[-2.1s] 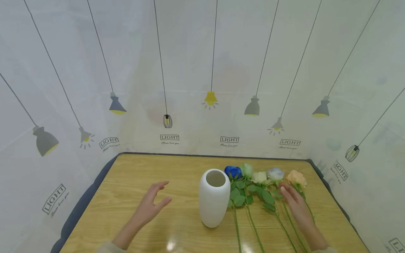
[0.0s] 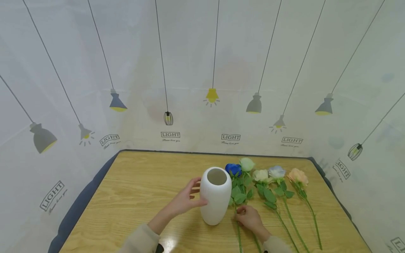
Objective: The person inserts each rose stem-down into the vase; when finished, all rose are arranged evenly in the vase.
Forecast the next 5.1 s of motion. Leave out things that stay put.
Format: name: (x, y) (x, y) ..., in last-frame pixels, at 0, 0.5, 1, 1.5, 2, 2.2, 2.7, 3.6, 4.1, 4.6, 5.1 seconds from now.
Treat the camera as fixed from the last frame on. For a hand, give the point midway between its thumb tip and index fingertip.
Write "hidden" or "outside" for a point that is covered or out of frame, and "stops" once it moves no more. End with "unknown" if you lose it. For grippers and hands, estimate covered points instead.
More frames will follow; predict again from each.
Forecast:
dark blue rose: (234, 170) (235, 167) (244, 149) (256, 136) (262, 126) (267, 119) (278, 101) (318, 94) (265, 94) (223, 109) (220, 116)
right hand: (234, 210) (239, 207) (247, 197) (252, 189) (256, 182) (257, 176) (258, 166) (256, 144) (233, 155) (221, 171) (221, 174)

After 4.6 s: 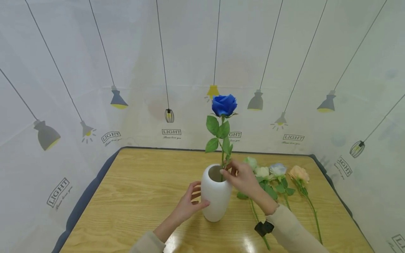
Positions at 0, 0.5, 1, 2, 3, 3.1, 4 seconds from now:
dark blue rose: (224, 105) (220, 113) (206, 122) (211, 131) (211, 143) (210, 144) (217, 147)
right hand: (222, 168) (222, 171) (220, 170) (214, 146) (214, 158) (213, 158) (240, 163)

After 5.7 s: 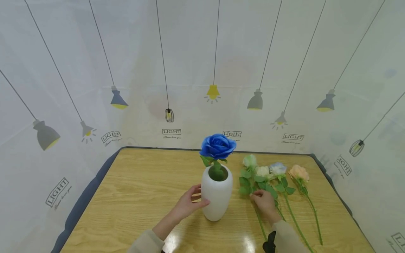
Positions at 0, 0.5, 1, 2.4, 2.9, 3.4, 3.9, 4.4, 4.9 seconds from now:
pale green rose: (250, 161) (257, 138) (270, 116) (316, 91) (282, 101) (256, 100) (243, 118) (240, 133) (226, 138)
right hand: (250, 191) (254, 179) (257, 167) (258, 143) (240, 154) (232, 158) (225, 170) (225, 170) (232, 155)

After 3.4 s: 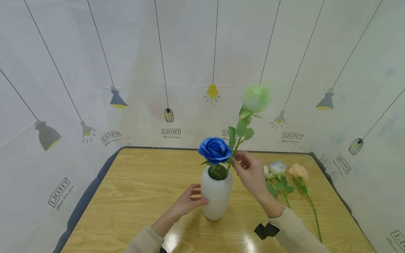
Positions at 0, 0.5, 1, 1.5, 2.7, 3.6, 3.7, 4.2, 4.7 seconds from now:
pale green rose: (256, 99) (242, 117) (239, 132) (225, 136) (219, 136) stops
right hand: (231, 157) (224, 169) (224, 169) (232, 154) (222, 153) (242, 154) (245, 156) (258, 171) (271, 180)

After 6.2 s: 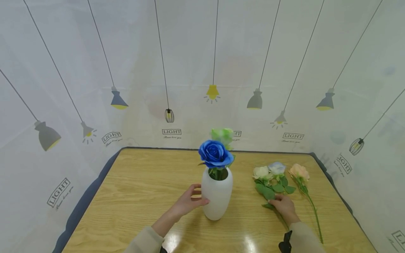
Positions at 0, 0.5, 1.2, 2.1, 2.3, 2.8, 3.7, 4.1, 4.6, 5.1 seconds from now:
cream white rose: (261, 173) (260, 173) (255, 156) (272, 135) (276, 133) (295, 132) (335, 122) (306, 109) (264, 112) (253, 124)
right hand: (269, 195) (268, 193) (259, 187) (259, 169) (261, 166) (271, 157) (282, 145) (260, 143) (238, 150) (231, 159)

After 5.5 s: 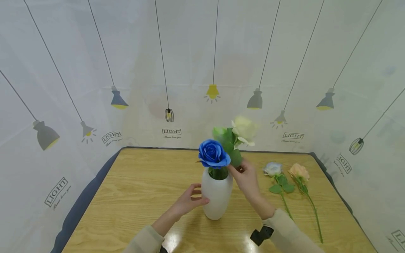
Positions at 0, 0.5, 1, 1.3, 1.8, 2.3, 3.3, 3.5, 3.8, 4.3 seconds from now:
cream white rose: (244, 130) (243, 137) (245, 139) (243, 141) (236, 147) stops
right hand: (228, 163) (228, 163) (232, 153) (230, 155) (226, 161) (226, 162) (255, 179) (261, 181) (267, 184) (282, 191)

